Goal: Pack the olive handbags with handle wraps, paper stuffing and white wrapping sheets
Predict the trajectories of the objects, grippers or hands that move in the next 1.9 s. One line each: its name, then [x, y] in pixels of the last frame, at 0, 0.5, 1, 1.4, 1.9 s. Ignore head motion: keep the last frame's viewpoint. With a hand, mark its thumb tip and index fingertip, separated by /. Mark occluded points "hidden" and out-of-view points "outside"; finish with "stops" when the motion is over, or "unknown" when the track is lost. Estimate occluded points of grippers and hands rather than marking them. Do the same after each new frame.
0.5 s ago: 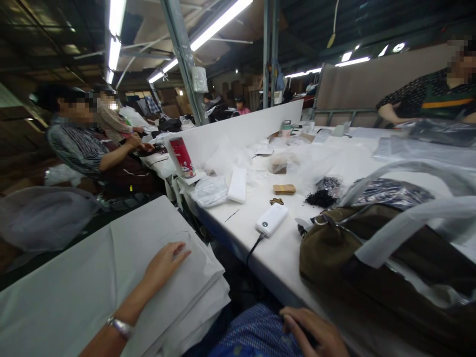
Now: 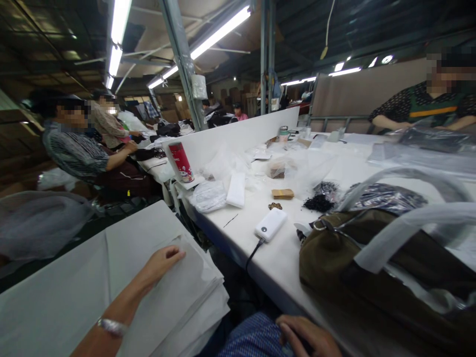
white stuffing paper sheet: [134, 293] [144, 290] [135, 280] [133, 291] [140, 283]
left hand: [188, 250]/[181, 260] [159, 241]/[160, 243] [169, 251]/[174, 245] [158, 242]/[161, 237] [156, 237]/[157, 236]

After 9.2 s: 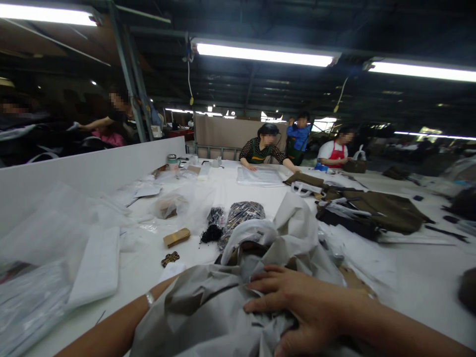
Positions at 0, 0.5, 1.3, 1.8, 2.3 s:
olive handbag with white-wrapped handles: [251, 258] [251, 258] [251, 258] [237, 301] [236, 295]
white stuffing paper sheet: [234, 297] [251, 308] [275, 334] [290, 335] [266, 319]
rolled black strap: hidden [194, 254] [264, 277] hidden hidden
right hand: outside/[243, 312] outside/[249, 317] [274, 336]/[252, 303] [337, 262]/[313, 258] [266, 258]/[262, 255]

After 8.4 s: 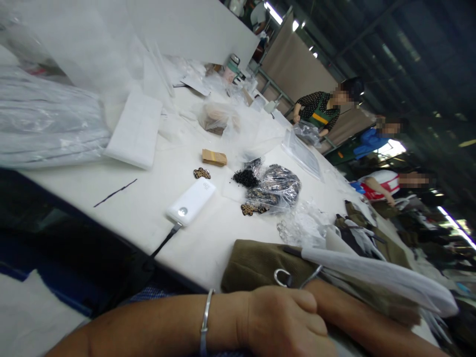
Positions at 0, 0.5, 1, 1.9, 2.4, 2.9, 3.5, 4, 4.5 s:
olive handbag with white-wrapped handles: [312, 286] [323, 300] outside [352, 315] outside [361, 330] outside [364, 347] outside
white stuffing paper sheet: hidden hidden outside outside outside [369, 341] outside [371, 306] [419, 331]
left hand: outside/[303, 356] [348, 331]/[365, 332] [326, 299]/[334, 289] outside outside [386, 346]/outside [386, 339]/[436, 319] [371, 317]/[395, 271] [391, 329]/[404, 278]

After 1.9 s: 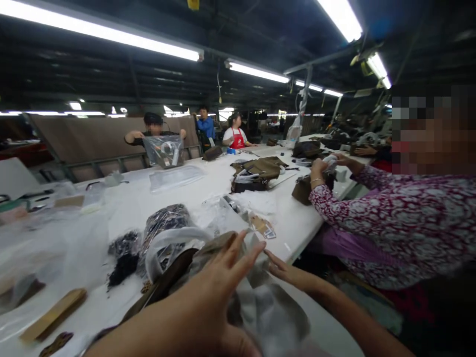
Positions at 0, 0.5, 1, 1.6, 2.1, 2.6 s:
olive handbag with white-wrapped handles: [190, 288] [225, 280] [182, 300] [191, 296] [188, 306] [178, 302]
white stuffing paper sheet: [264, 302] [251, 259] [206, 285] [199, 278] [183, 275] [185, 267]
left hand: outside/[256, 240] [231, 256]/[232, 224] [190, 291]/[214, 269] [199, 279]/[203, 237] [185, 281]/[177, 241] [187, 278]/[179, 240]
right hand: [268, 262]/[263, 246] [275, 247]/[257, 234] [227, 291]/[216, 277] [219, 254]/[207, 245] [230, 288]/[205, 266] [215, 291]/[202, 305]

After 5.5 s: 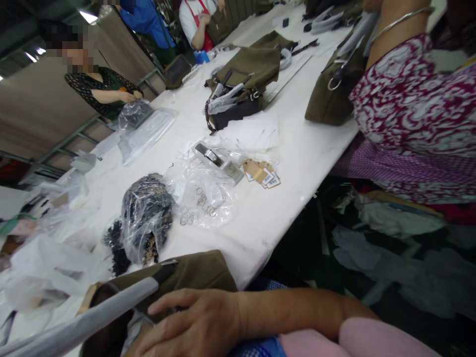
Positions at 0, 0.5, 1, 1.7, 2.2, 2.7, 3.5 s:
olive handbag with white-wrapped handles: [160, 302] [156, 317] outside outside outside outside outside
white stuffing paper sheet: hidden hidden [163, 326] outside outside outside hidden

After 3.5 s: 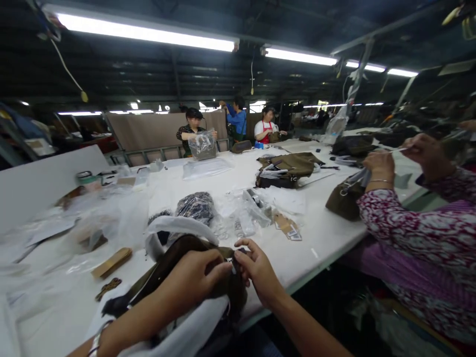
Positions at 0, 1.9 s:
olive handbag with white-wrapped handles: [190, 288] [196, 294]
left hand: [230, 267]/[223, 277] [163, 274]/[158, 284]
right hand: [236, 251]/[236, 248] [242, 246]/[243, 241]

